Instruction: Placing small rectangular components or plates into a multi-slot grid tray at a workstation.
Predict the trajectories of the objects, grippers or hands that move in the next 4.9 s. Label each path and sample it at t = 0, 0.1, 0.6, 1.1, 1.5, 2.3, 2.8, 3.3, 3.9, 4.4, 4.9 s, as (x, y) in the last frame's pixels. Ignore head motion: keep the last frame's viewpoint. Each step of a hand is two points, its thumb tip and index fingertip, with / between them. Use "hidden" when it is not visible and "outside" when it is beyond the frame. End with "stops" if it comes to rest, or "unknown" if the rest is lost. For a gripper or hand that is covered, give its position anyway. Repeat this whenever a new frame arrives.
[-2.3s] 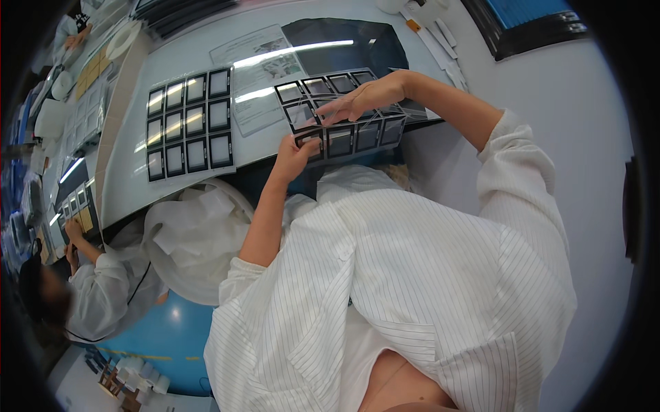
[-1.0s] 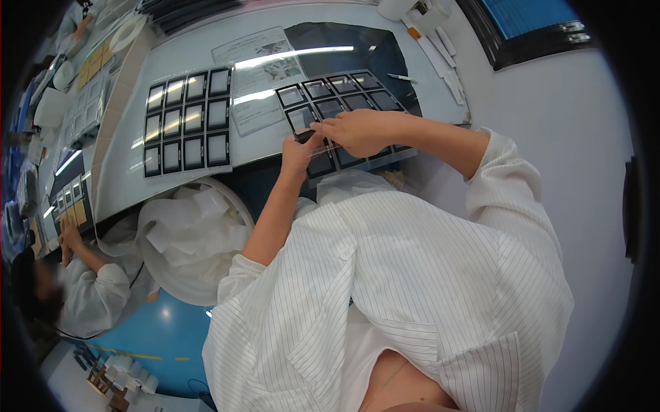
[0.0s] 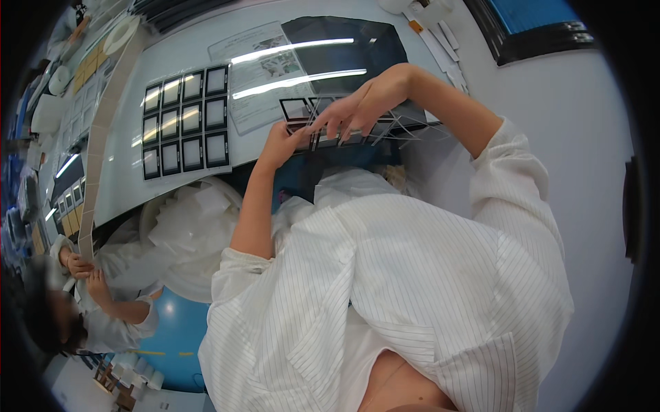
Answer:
clear sheet with black frame grid: (335, 122) (336, 130) (284, 170) (258, 103) (324, 62) (306, 26) (309, 20) stops
clear sheet with black frame grid: (185, 123) (185, 123) (185, 123) (185, 123) (185, 123) (185, 123) (185, 123) (181, 120) (311, 87) (335, 114) (356, 108)
clear plastic trim lattice: (397, 126) (401, 127) (444, 148) (396, 207) hidden hidden hidden hidden hidden hidden hidden
left hand: (309, 130)/(312, 127) (307, 137)/(309, 133) (224, 161)/(238, 149) (242, 97)/(249, 84) (275, 62)/(277, 50) (289, 53)/(297, 59) (239, 109)/(217, 102) (227, 117)/(214, 118) (232, 150)/(236, 147) (302, 171)/(306, 169) (311, 143)/(315, 141)
right hand: (359, 132)/(320, 124) (386, 108)/(342, 99) (519, 148)/(497, 124) (379, 232)/(389, 217) (406, 128)/(359, 113) (345, 17)/(356, 8) (250, 77)/(246, 69) (227, 99)/(229, 100) (332, 42)/(328, 43) (381, 113)/(390, 96) (328, 135)/(326, 112)

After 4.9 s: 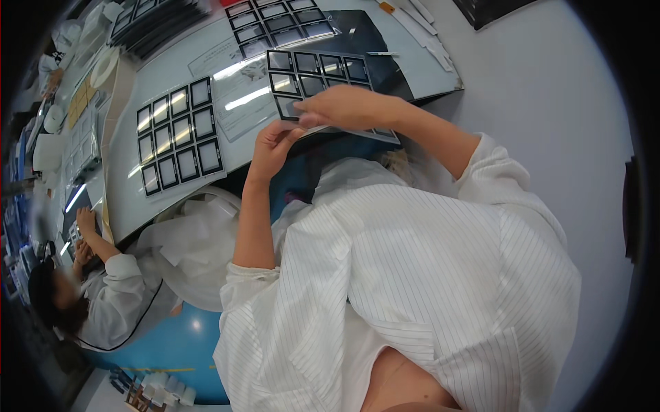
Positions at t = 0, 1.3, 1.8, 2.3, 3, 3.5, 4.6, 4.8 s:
clear sheet with black frame grid: (328, 91) (329, 114) (336, 117) (306, 158) (288, 72) (300, 51) (279, 27) (275, 24)
clear plastic trim lattice: hidden hidden (361, 127) (405, 110) (407, 173) hidden hidden hidden
left hand: (296, 135)/(300, 133) (309, 130)/(312, 128) (314, 154)/(312, 136) (254, 167)/(260, 162) (248, 50)/(256, 39) (225, 77)/(230, 79) (244, 58)/(244, 67) (243, 64)/(231, 69)
right hand: (308, 123)/(305, 103) (338, 140)/(327, 124) (364, 137)/(326, 116) (503, 81)/(461, 62) (377, 189)/(382, 186) (361, 40)/(372, 20) (310, 4)/outside (304, 5)/outside

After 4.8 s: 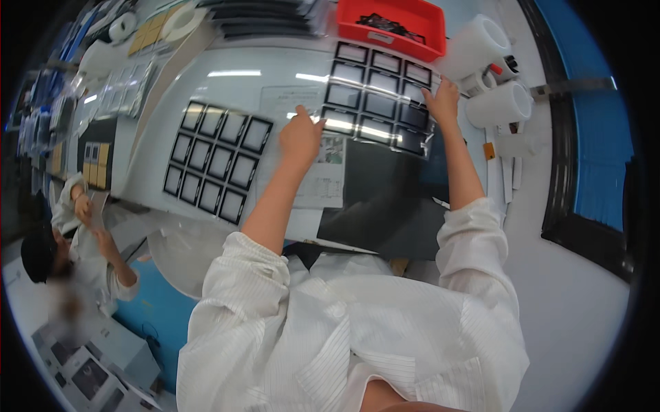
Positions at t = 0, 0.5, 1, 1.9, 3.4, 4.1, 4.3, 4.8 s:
clear sheet with black frame grid: (378, 97) (391, 91) stops
clear sheet with black frame grid: (217, 161) (217, 161) (216, 158) (359, 254) (319, 297) (271, 256) (292, 268) (380, 163)
clear plastic trim lattice: hidden hidden hidden hidden (456, 299) (385, 304) hidden hidden
left hand: (319, 123)/(305, 119) (258, 179)/(244, 166) (258, 176)/(250, 167) (338, 262)/(343, 264) (280, 259)/(294, 251) (227, 280)/(261, 242) (257, 276)/(293, 239) (289, 154)/(294, 153)
right hand: (421, 90)/(440, 76) (287, 140)/(287, 132) (257, 151)/(261, 151) (336, 277)/(355, 235) (520, 324)/(518, 285) (361, 314)/(374, 305) (346, 291)/(347, 275) (447, 161)/(454, 142)

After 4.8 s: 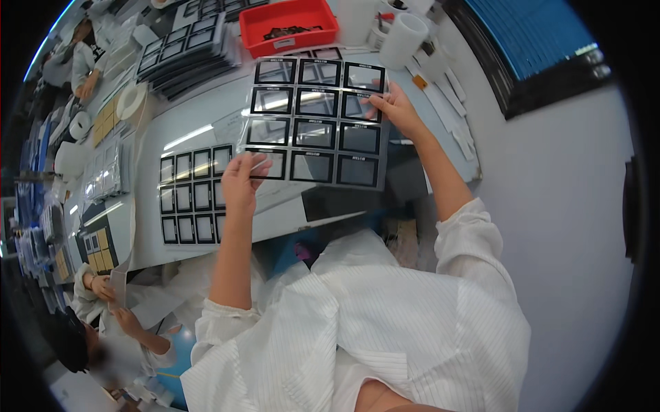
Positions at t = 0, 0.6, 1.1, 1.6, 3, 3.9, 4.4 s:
clear sheet with black frame grid: (316, 122) (307, 88) (307, 90) (306, 90) (307, 90) (308, 89) (322, 217)
left hand: (248, 155)/(253, 155) (270, 121)/(269, 124) (266, 122)/(264, 133) (265, 120)/(260, 130) (261, 128)/(258, 124) (256, 103)/(261, 121) (281, 239)/(280, 242)
right hand: (372, 97)/(371, 83) (338, 60)/(342, 51) (337, 60)/(341, 53) (339, 63)/(346, 54) (353, 94)/(366, 103) (348, 96)/(345, 93) (398, 183)/(398, 174)

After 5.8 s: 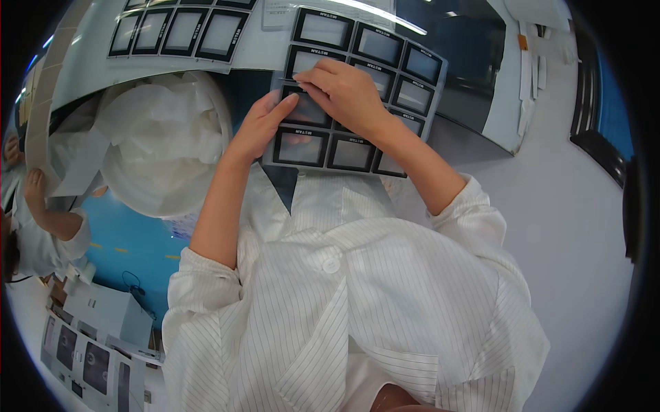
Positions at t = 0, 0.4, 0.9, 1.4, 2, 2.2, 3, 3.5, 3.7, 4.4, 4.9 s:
clear sheet with black frame grid: (353, 95) (352, 95) (353, 95) (351, 97) (358, 96) (361, 98) (350, 106) (369, 69) (361, 64) outside hidden
left hand: (294, 97)/(303, 100) (295, 95)/(303, 100) (295, 96)/(304, 101) (295, 96)/(302, 104) (295, 97)/(301, 104) (293, 98)/(299, 103) (297, 108)/(299, 116) (308, 33)/(289, 34) (292, 49)/(269, 38) unknown
right hand: (307, 87)/(302, 79) (301, 88)/(296, 81) (303, 89)/(296, 83) (346, 95)/(343, 89) (388, 105)/(384, 100) (403, 111)/(401, 105) (447, 129)/(458, 126) (428, 105)/(436, 93) (419, 86)/(437, 84) outside unknown

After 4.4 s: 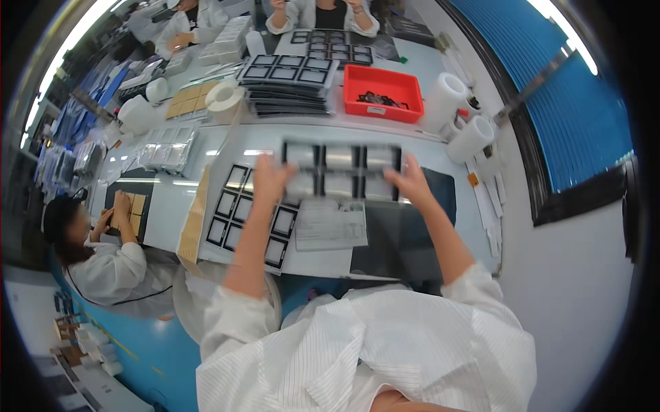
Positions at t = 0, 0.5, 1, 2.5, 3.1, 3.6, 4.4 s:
clear sheet with black frame grid: (341, 171) (286, 69) hidden hidden hidden hidden hidden
clear sheet with black frame grid: (253, 216) (253, 216) (258, 214) (384, 244) (390, 242) (380, 258) (376, 262)
left hand: (292, 166)/(271, 157) (293, 237)/(290, 234) (287, 251)/(266, 238) (362, 287)/(366, 284) (369, 271)/(374, 269) (349, 285)/(353, 275) (348, 267)/(350, 264)
right hand: (384, 174)/(390, 155) (331, 71)/(342, 65) (311, 181)/(310, 173) (368, 272)/(368, 258) (370, 277)/(374, 245) (387, 249)/(388, 229) (467, 243)/(446, 223)

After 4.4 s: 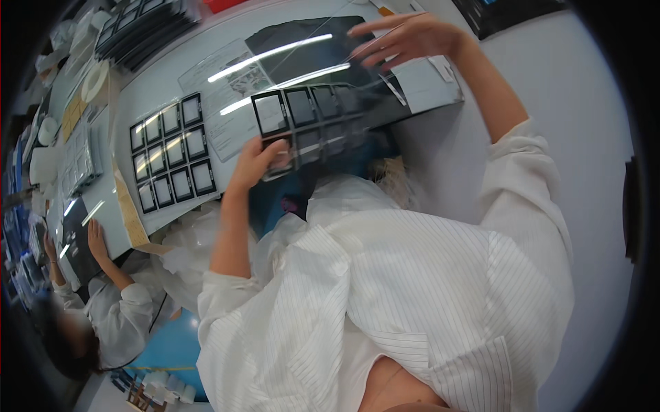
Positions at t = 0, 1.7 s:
clear sheet with black frame grid: (309, 124) (278, 28)
left hand: (281, 143)/(283, 141) (279, 59)/(280, 63)
right hand: (398, 47)/(364, 41) outside

